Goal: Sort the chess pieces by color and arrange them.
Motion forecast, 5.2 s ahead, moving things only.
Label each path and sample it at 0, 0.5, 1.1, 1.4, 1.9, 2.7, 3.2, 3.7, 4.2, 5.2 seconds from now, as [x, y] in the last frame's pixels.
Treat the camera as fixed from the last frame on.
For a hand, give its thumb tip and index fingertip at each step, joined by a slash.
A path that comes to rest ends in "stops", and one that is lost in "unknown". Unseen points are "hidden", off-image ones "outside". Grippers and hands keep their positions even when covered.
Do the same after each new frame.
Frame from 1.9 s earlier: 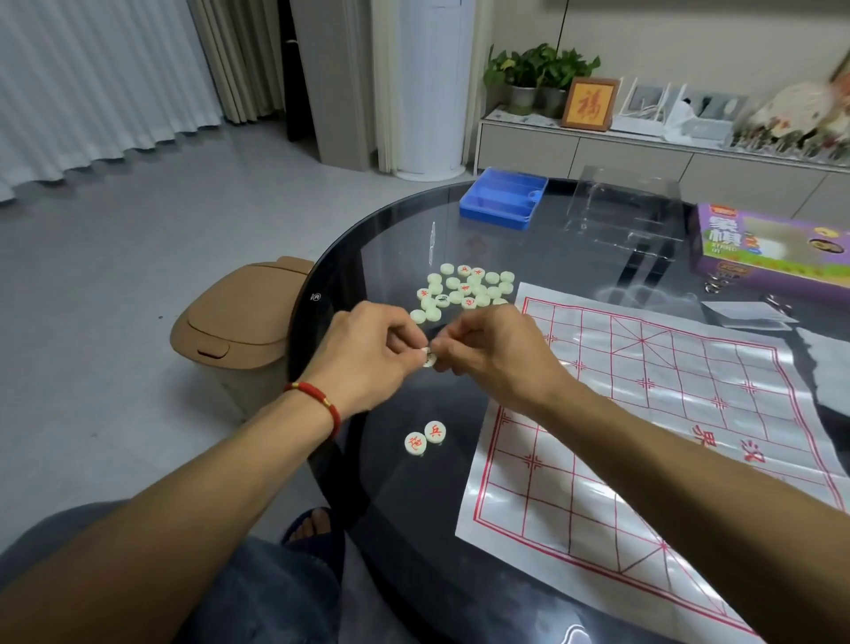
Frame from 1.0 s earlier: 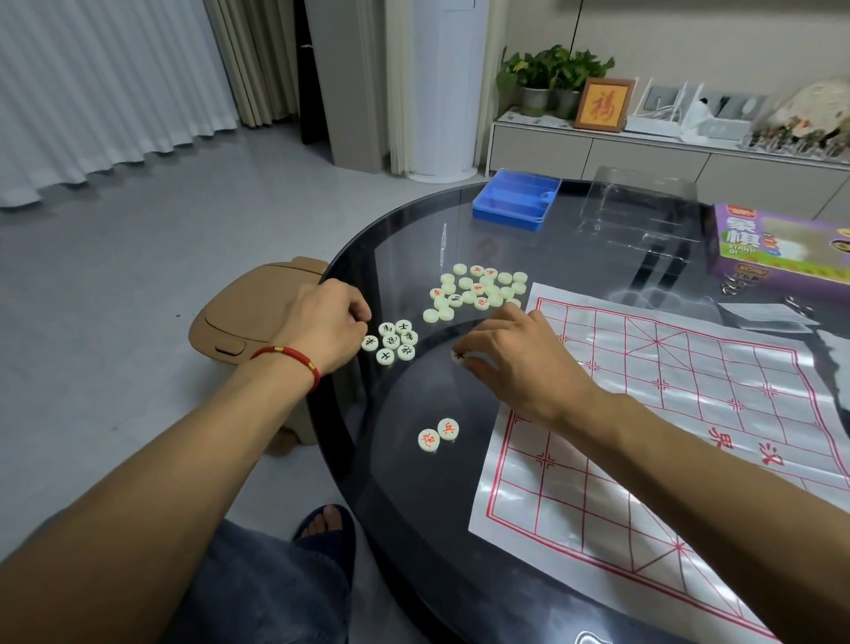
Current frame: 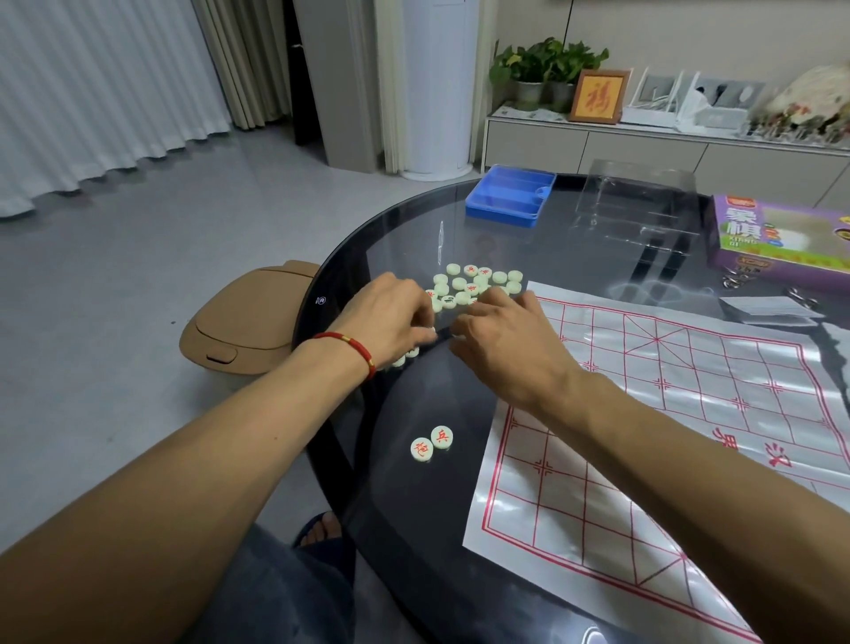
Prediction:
black-marked chess piece: hidden [444, 338] [379, 348] [347, 353] [356, 359] hidden hidden [356, 360] stops
red-marked chess piece: hidden [480, 356] [464, 427] [471, 460] [447, 455] stops
black-marked chess piece: hidden hidden hidden hidden hidden hidden [449, 335] [370, 324] [353, 327] hidden
red-marked chess piece: hidden hidden hidden hidden hidden [499, 326] [489, 349] [476, 376] [443, 418] [436, 427]
left hand: [437, 328]/[430, 324] [445, 319]/[444, 327] [338, 328]/[347, 344] [324, 335]/[330, 351] [329, 337]/[338, 355] [448, 317]/[440, 313] [449, 313]/[456, 317] [356, 295]/[375, 307] [333, 310]/[353, 321] [400, 309]/[429, 292]
right hand: [453, 338]/[459, 340] [484, 340]/[483, 347] [461, 399]/[449, 403] [454, 430]/[453, 420] [438, 435]/[461, 423] [490, 331]/[488, 312] [497, 341]/[504, 346] [474, 361]/[479, 368] [442, 394]/[449, 397] [496, 332]/[477, 337]

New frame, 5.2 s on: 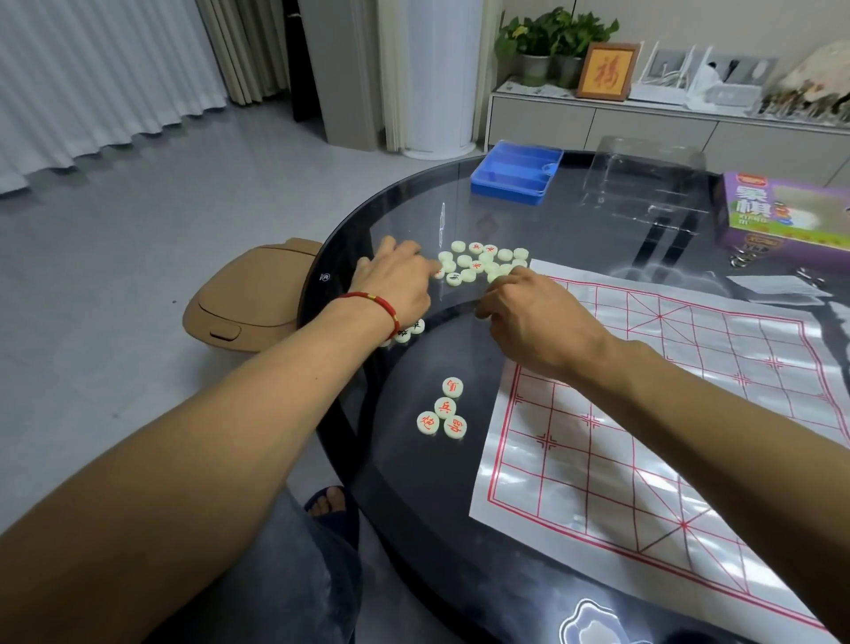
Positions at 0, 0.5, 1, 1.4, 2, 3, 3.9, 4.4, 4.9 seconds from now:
red-marked chess piece: [438, 272] [444, 346] [427, 394] stops
black-marked chess piece: [454, 279] [454, 279] [454, 279] [451, 276] [423, 310] [423, 310] [423, 310] hidden hidden
black-marked chess piece: hidden hidden hidden hidden [466, 274] [393, 282] hidden hidden hidden
red-marked chess piece: hidden hidden hidden hidden hidden hidden [471, 315] [449, 321] [442, 381]
left hand: [405, 286]/[433, 269] [423, 316]/[453, 322] [413, 360]/[449, 366] [355, 299]/[389, 285] [362, 319]/[366, 288] [389, 274]/[399, 273] [407, 275]/[418, 276] [454, 316]/[449, 310] [449, 368]/[450, 370]
right hand: [502, 309]/[482, 314] [491, 348]/[469, 345] [473, 392]/[456, 394] [471, 293]/[451, 268] [476, 279]/[467, 273] [514, 284]/[503, 284] [470, 315]/[472, 314] [470, 292]/[472, 305] [495, 288]/[497, 258]

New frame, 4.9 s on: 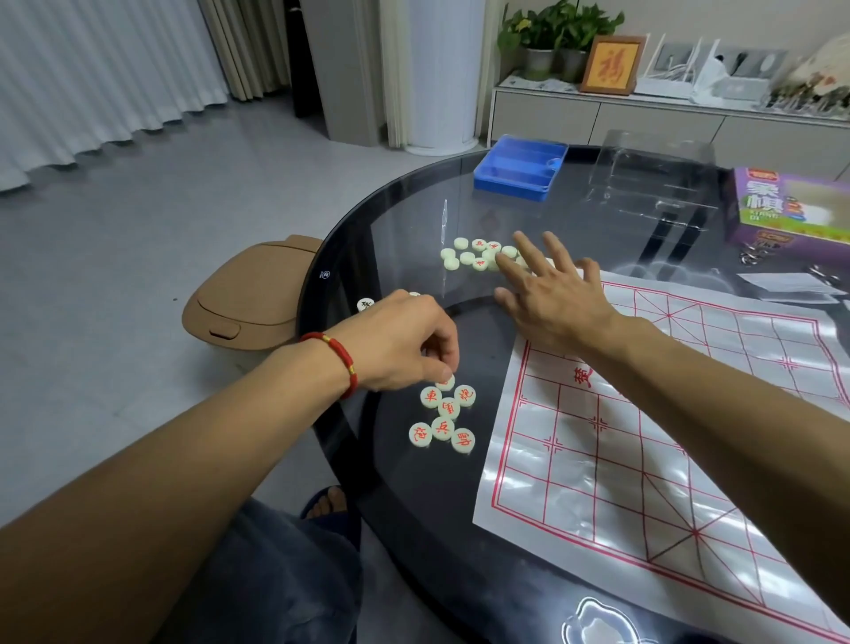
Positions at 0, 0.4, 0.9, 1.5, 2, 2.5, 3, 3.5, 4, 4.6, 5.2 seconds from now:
red-marked chess piece: [445, 381] [450, 398] stops
red-marked chess piece: hidden [491, 280] [476, 314] [464, 372] [461, 385] stops
red-marked chess piece: hidden hidden hidden [525, 262] [506, 299] [469, 304] [442, 365] [439, 382] [439, 391] stops
red-marked chess piece: hidden hidden hidden hidden hidden hidden [526, 261] [503, 289] [475, 325] [476, 389] [476, 389]
red-marked chess piece: [479, 263] [479, 263] [479, 263] [479, 263] [479, 263] [479, 263] [479, 263] [479, 263] [479, 263] [479, 263] [478, 306]
left hand: [452, 368]/[453, 370] [454, 371]/[459, 378] [430, 316]/[444, 320] [431, 310]/[446, 311] [427, 305]/[442, 309] [443, 296]/[453, 302] [439, 348]/[436, 355] [435, 362]/[436, 367] [434, 354]/[436, 360] [434, 330]/[442, 329] [419, 302]/[429, 298]
right hand: [500, 286]/[501, 255] [494, 290]/[498, 284] [476, 303]/[486, 311] [455, 357]/[453, 360] [503, 307]/[503, 297] [479, 303]/[466, 299] [550, 256]/[541, 252] [505, 296]/[502, 284] [478, 313]/[474, 311] [475, 335]/[467, 339] [511, 305]/[477, 301]

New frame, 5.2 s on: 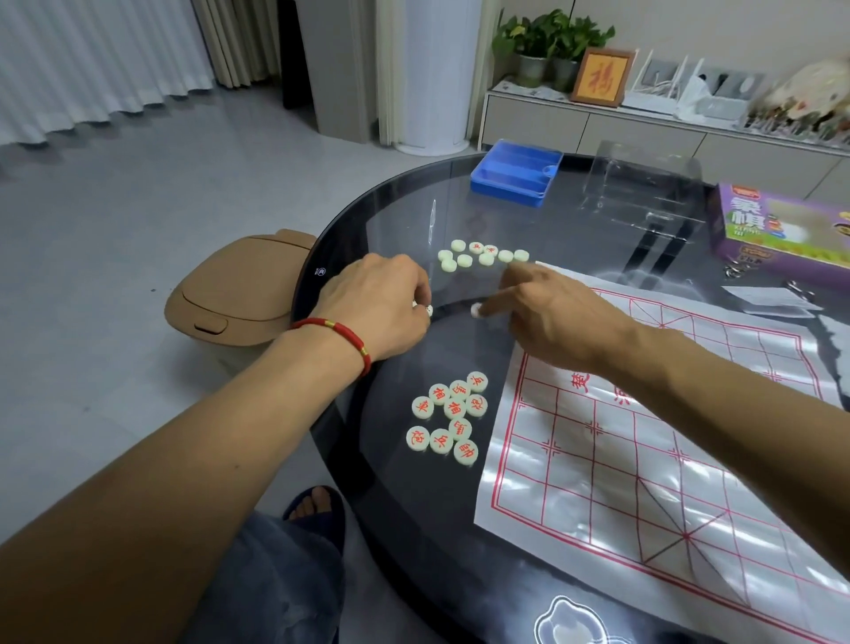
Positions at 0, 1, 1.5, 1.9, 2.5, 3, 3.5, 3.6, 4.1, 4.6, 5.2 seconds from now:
red-marked chess piece: [477, 309] [469, 377] stops
black-marked chess piece: [486, 259] [480, 294] [477, 314] [369, 284] [382, 295] hidden hidden hidden hidden hidden hidden
black-marked chess piece: [465, 260] [465, 260] [465, 260] [465, 260] [472, 280] [480, 300] [398, 275] [395, 282] [400, 292] hidden hidden
red-marked chess piece: [449, 266] [449, 266] [449, 266] [449, 266] [449, 266] [449, 266] [449, 266] [449, 266] [460, 289] [475, 318] [444, 364]
left hand: [420, 304]/[429, 299] [408, 304]/[415, 296] [472, 302]/[466, 301] [354, 269]/[365, 278] [371, 282]/[380, 290] [474, 292]/[477, 285] [393, 269]/[398, 270] [385, 268]/[393, 276] [382, 273]/[396, 287] [477, 306]/[473, 300] [448, 352]/[448, 353]
right hand: [510, 309]/[475, 304] [487, 282]/[486, 269] [485, 300]/[484, 303] [509, 290]/[498, 284] [480, 295]/[489, 296] [490, 292]/[487, 292] [491, 291]/[477, 292] [491, 300]/[472, 292] [465, 288]/[468, 287] [488, 307]/[478, 304] [475, 291]/[472, 275]

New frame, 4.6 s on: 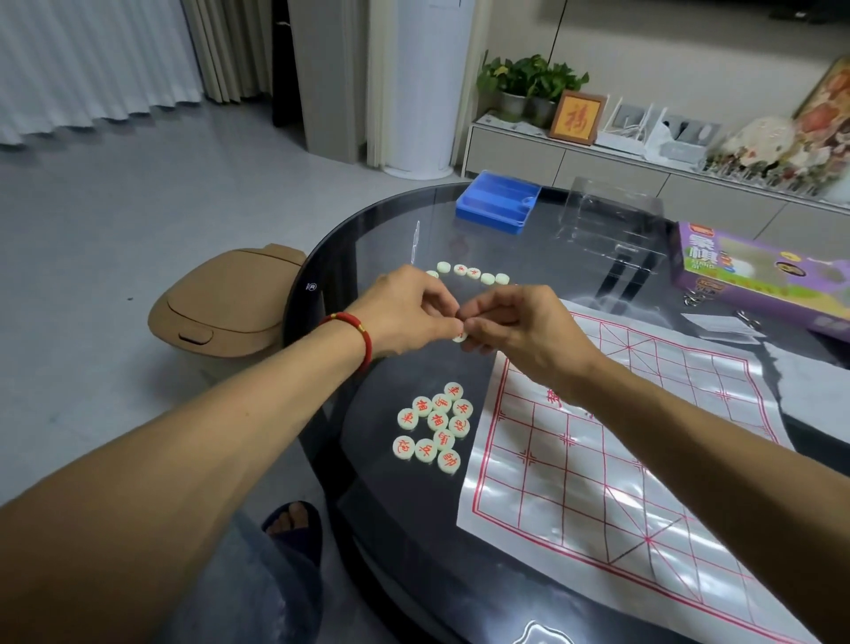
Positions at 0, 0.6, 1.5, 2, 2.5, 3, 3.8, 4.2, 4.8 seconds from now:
red-marked chess piece: [460, 335] [430, 377] [430, 387] stops
black-marked chess piece: [432, 275] [432, 275] [455, 322] [402, 294] hidden hidden hidden hidden hidden
red-marked chess piece: [502, 279] [502, 279] [502, 279] [502, 279] [484, 295] [464, 313] [407, 376] [413, 386] [413, 386]
black-marked chess piece: [487, 277] [487, 277] [487, 277] [487, 277] [487, 277] [488, 277] [489, 277] [467, 289] [422, 316]
left hand: [462, 324]/[458, 318] [434, 367]/[434, 368] [451, 320]/[453, 315] [402, 284]/[409, 283] [391, 288]/[406, 297] [451, 291]/[462, 286] [404, 354]/[420, 358] [412, 350]/[428, 355] [420, 317]/[420, 311]
right hand: [472, 325]/[463, 322] [459, 310]/[456, 295] [465, 313]/[464, 332] [498, 319]/[492, 320] [500, 283]/[503, 274] [469, 306]/[469, 304] [496, 286]/[490, 269] [482, 307]/[483, 304] [448, 315]/[450, 321]

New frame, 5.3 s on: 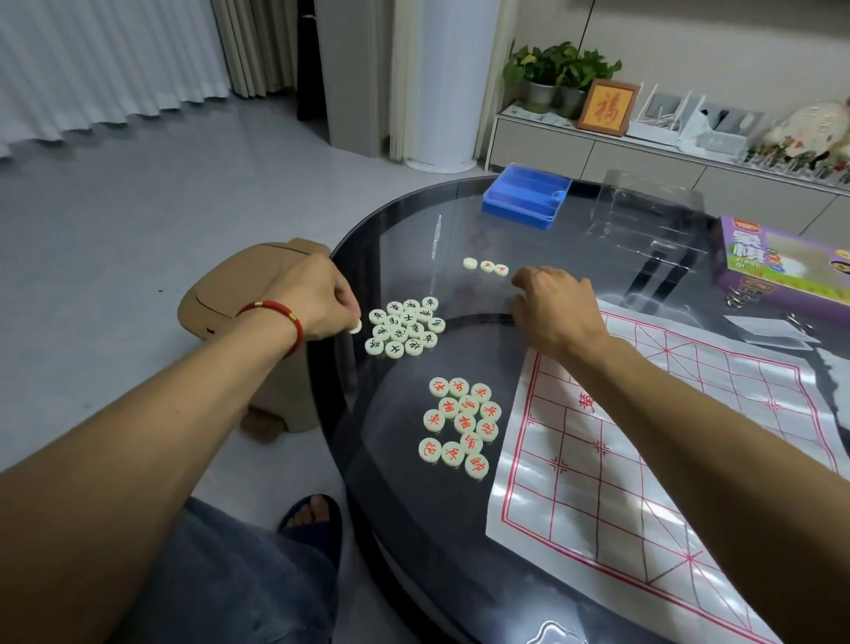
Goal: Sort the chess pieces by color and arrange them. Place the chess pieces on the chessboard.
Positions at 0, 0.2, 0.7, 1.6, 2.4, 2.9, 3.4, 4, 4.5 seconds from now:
red-marked chess piece: [490, 410] [490, 410] [490, 410] [490, 410] [490, 410] [490, 410] hidden hidden [586, 359]
red-marked chess piece: [501, 270] [502, 269] [500, 308] [495, 385] [495, 385] hidden hidden hidden hidden
red-marked chess piece: [487, 266] [487, 266] [478, 286] [469, 382] [469, 382] [469, 382] hidden hidden hidden
red-marked chess piece: [470, 263] [470, 263] [470, 263] hidden [470, 346] [475, 364] stops
left hand: [350, 322]/[355, 323] [358, 326]/[356, 321] [343, 309]/[361, 312] [341, 297]/[361, 307] [379, 325]/[385, 293] [377, 358]/[388, 282] [459, 434]/[468, 402] [465, 402]/[478, 370] [458, 384]/[471, 345]
right hand: [523, 293]/[519, 287] [510, 281]/[508, 265] [502, 306]/[489, 300] [483, 274]/[469, 267] [473, 333]/[465, 335] [482, 359]/[466, 343] [490, 430]/[477, 399] [479, 436]/[469, 404] [579, 358]/[581, 344]

